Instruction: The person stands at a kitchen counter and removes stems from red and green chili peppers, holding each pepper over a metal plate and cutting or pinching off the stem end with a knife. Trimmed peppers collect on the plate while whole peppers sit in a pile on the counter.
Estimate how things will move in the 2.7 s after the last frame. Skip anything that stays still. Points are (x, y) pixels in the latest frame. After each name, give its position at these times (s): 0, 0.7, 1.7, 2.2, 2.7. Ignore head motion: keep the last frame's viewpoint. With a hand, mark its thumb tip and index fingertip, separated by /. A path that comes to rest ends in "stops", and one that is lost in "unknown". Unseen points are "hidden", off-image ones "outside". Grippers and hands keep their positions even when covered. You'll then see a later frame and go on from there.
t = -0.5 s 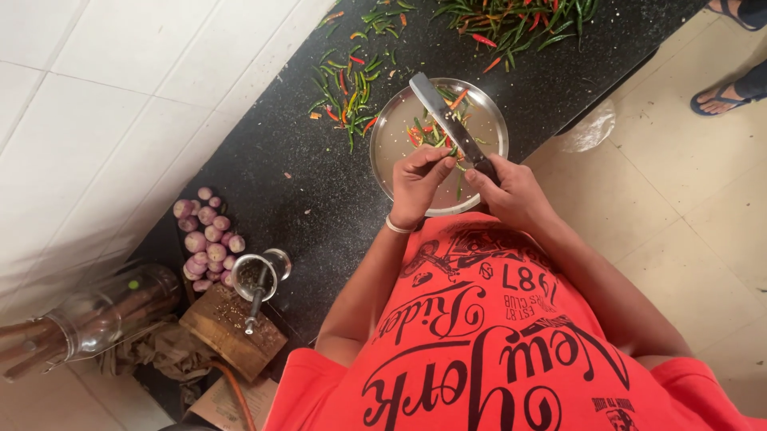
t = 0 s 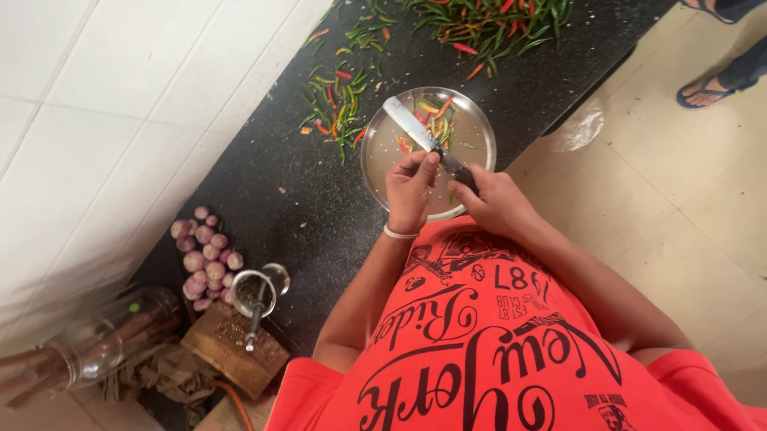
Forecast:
black-handled knife: (429, 142) (429, 149) (451, 143) (464, 140) (454, 136)
left hand: (433, 158)/(437, 157) (427, 154)/(433, 160) (381, 82)/(370, 78) (346, 30)/(345, 27) (435, 168)/(434, 152)
right hand: (454, 186)/(465, 187) (451, 190)/(463, 192) (464, 179)/(472, 194) (475, 177)/(481, 195) (465, 177)/(469, 187)

